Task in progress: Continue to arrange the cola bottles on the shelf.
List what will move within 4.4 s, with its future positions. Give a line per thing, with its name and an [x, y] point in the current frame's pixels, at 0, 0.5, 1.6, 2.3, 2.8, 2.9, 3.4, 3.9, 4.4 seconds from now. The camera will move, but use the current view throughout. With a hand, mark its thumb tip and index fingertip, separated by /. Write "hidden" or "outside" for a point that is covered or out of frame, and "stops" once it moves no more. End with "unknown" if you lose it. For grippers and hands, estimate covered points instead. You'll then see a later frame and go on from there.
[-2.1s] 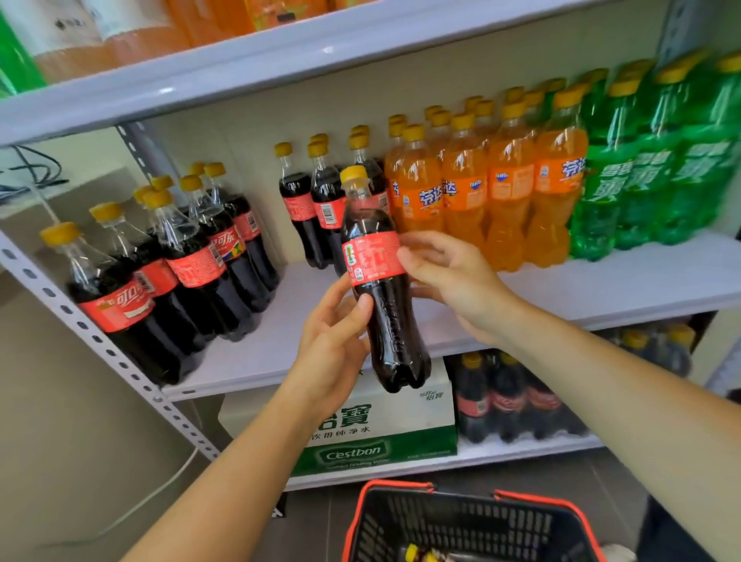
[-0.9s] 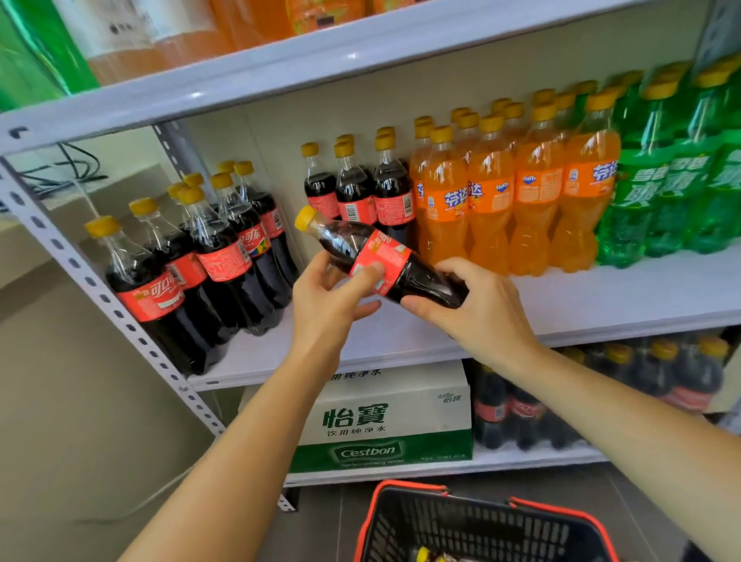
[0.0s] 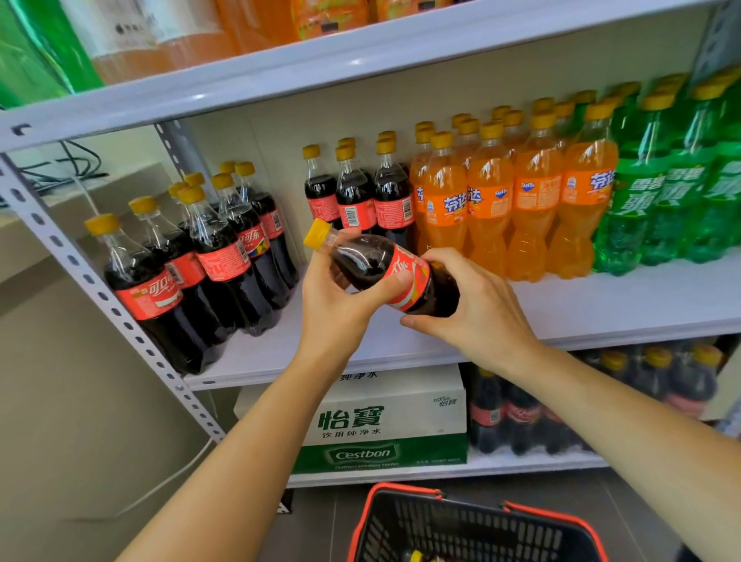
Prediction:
cola bottle with red label and yellow cap: [399, 278] [407, 278] [409, 281] [442, 251] [446, 261] [442, 283] [467, 302] [475, 295] [475, 278]
left hand: [402, 278]/[367, 237] [371, 249]/[355, 209] [352, 241]/[366, 219] [428, 344]/[412, 297] [394, 298]/[382, 271] [398, 299]/[384, 268] [451, 285]/[445, 264] [428, 280]/[440, 246] [446, 293]/[431, 255]
right hand: [399, 321]/[418, 260] [405, 318]/[411, 259] [403, 303]/[398, 241] [452, 233]/[444, 210] [481, 245]/[490, 279] [484, 274]/[502, 283] [465, 336]/[453, 269] [474, 329]/[466, 260] [466, 316]/[464, 248]

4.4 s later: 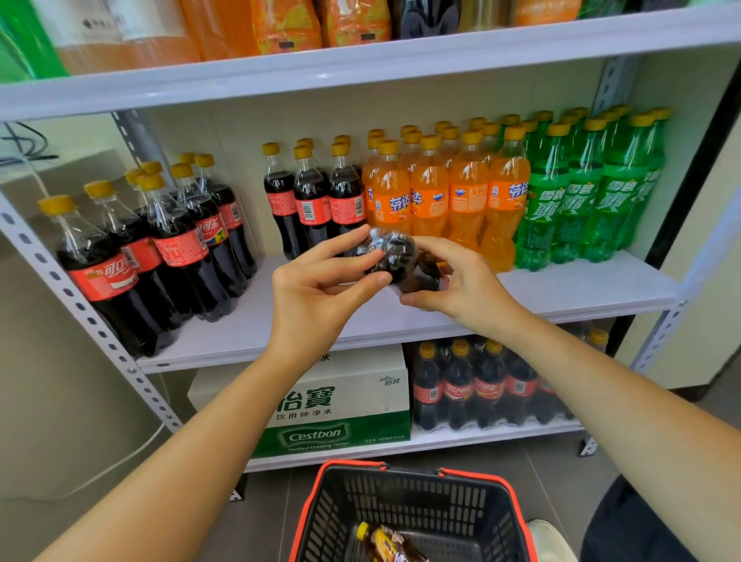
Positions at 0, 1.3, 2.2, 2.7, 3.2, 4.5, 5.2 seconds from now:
cola bottle with red label and yellow cap: [405, 263] [309, 270] [172, 270] [162, 271] stops
cola bottle with red label and yellow cap: [282, 203] [282, 203] [282, 203] [282, 203] [263, 205] [272, 278] [297, 277]
left hand: [380, 273]/[369, 242] [259, 263]/[240, 273] [211, 337]/[164, 296] [202, 321]/[153, 303] [197, 328]/[155, 309] [272, 270]/[272, 254] [293, 267]/[278, 238]
right hand: [401, 297]/[401, 239] [353, 297]/[366, 255] [188, 320]/[186, 293] [263, 268]/[288, 238] [263, 254]/[291, 238] [298, 349]/[321, 319] [335, 311]/[312, 320]

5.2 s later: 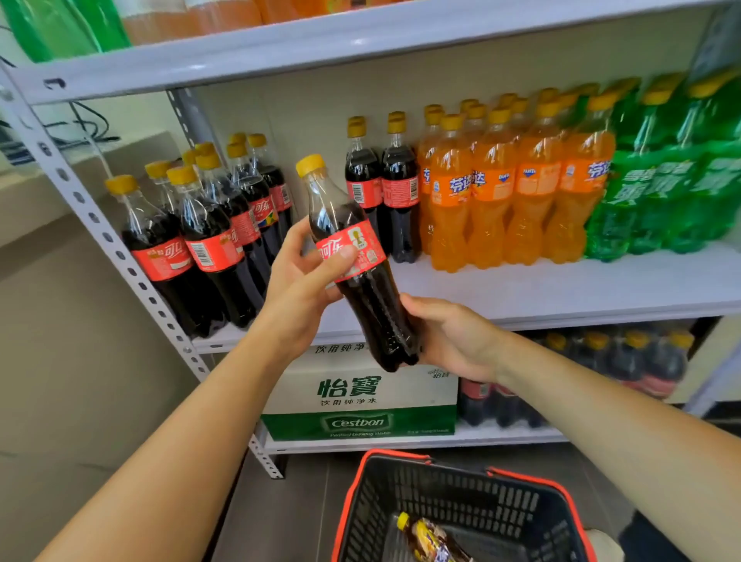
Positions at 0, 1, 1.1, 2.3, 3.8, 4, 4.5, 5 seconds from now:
cola bottle with red label and yellow cap: [357, 262] [395, 261] [399, 263] [473, 396] [490, 346] [493, 351] [483, 422] [476, 417]
left hand: [354, 251]/[335, 220] [391, 251]/[367, 208] [404, 259]/[372, 210] [455, 378]/[466, 365] [452, 435]/[442, 380] [437, 423]/[431, 369] [449, 421]/[445, 371] [452, 382]/[458, 371]
right hand: [395, 299]/[368, 308] [412, 283]/[389, 276] [403, 299]/[401, 264] [461, 413]/[443, 348] [515, 309]/[495, 305] [524, 322]/[507, 335] [480, 453]/[463, 368] [472, 442]/[459, 374]

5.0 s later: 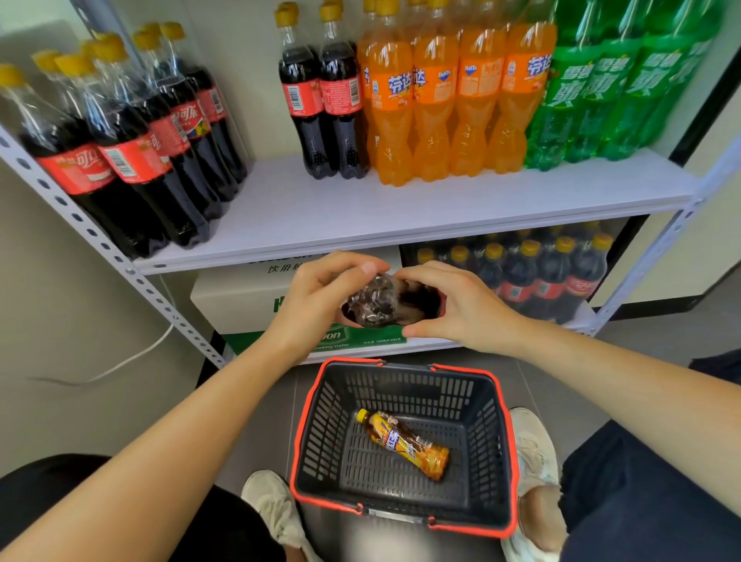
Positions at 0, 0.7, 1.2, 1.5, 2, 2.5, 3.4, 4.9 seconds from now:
cola bottle with red label and yellow cap: [396, 301] [406, 284] [406, 298] [406, 290] [401, 221] [326, 158] [264, 124] [246, 96]
cola bottle with red label and yellow cap: [342, 96] [342, 96] [342, 96] [342, 96] [342, 96] [342, 96] [342, 96] [329, 124]
left hand: [375, 272]/[385, 265] [366, 269]/[380, 241] [363, 263]/[365, 241] [365, 268]/[364, 234] [369, 294]/[367, 267] [282, 102]/[283, 119] [283, 142]/[227, 87] [269, 130]/[271, 129]
right hand: [402, 331]/[393, 274] [408, 315]/[402, 261] [399, 304]/[390, 263] [402, 281]/[394, 254] [426, 193]/[410, 202] [368, 183]/[379, 175] [325, 172]/[341, 133] [333, 184]/[339, 143]

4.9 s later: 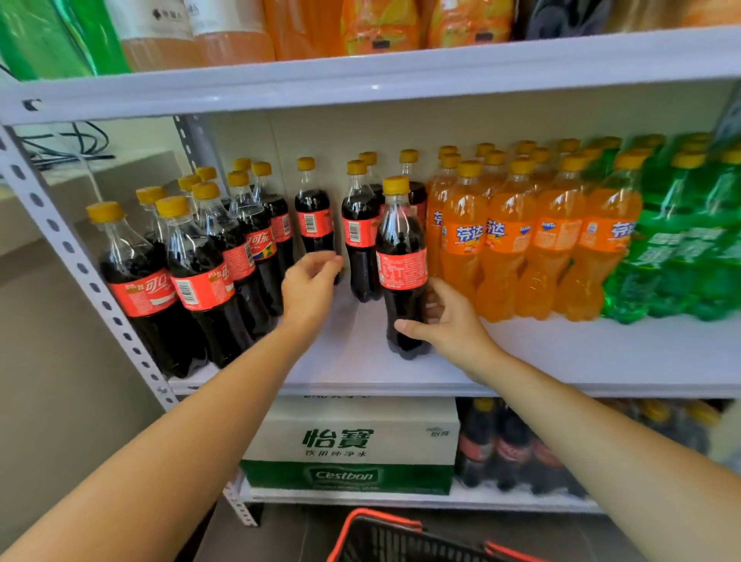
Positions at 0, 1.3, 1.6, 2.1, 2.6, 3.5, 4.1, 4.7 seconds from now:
cola bottle with red label and yellow cap: [402, 270] [470, 476] [459, 493] [466, 480] [472, 474] [502, 442] [498, 439] [516, 448]
left hand: [334, 260]/[335, 257] [414, 372]/[435, 364] [413, 380]/[435, 349] [434, 399]/[432, 379] [415, 385]/[425, 357] [490, 497]/[453, 439] [497, 501]/[493, 447] [521, 515]/[499, 449]
right hand: [395, 323]/[405, 283] [432, 474]/[449, 408] [446, 484]/[432, 416] [429, 480]/[445, 410] [439, 472]/[451, 406] [506, 403]/[492, 386] [508, 392]/[501, 367] [507, 397]/[521, 352]

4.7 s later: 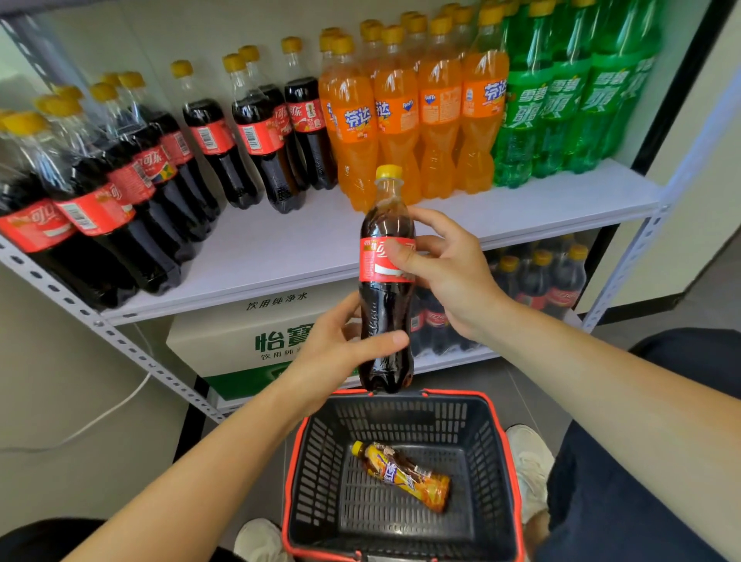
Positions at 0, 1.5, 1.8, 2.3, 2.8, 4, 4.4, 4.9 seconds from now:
cola bottle with red label and yellow cap: [387, 278] [416, 331] [410, 329] [413, 326] [405, 325] [259, 218] [198, 174] [208, 152]
left hand: [403, 331]/[395, 296] [405, 309]/[399, 280] [373, 273]/[392, 275] [380, 300]/[389, 268] [369, 307]/[363, 268] [276, 235]/[181, 174] [229, 192]/[129, 109] [229, 165]/[165, 115]
right hand: [385, 246]/[397, 209] [406, 342]/[393, 285] [398, 344]/[392, 282] [399, 322]/[395, 247] [398, 300]/[400, 235] [313, 279]/[312, 243] [293, 236]/[287, 202] [267, 191]/[289, 164]

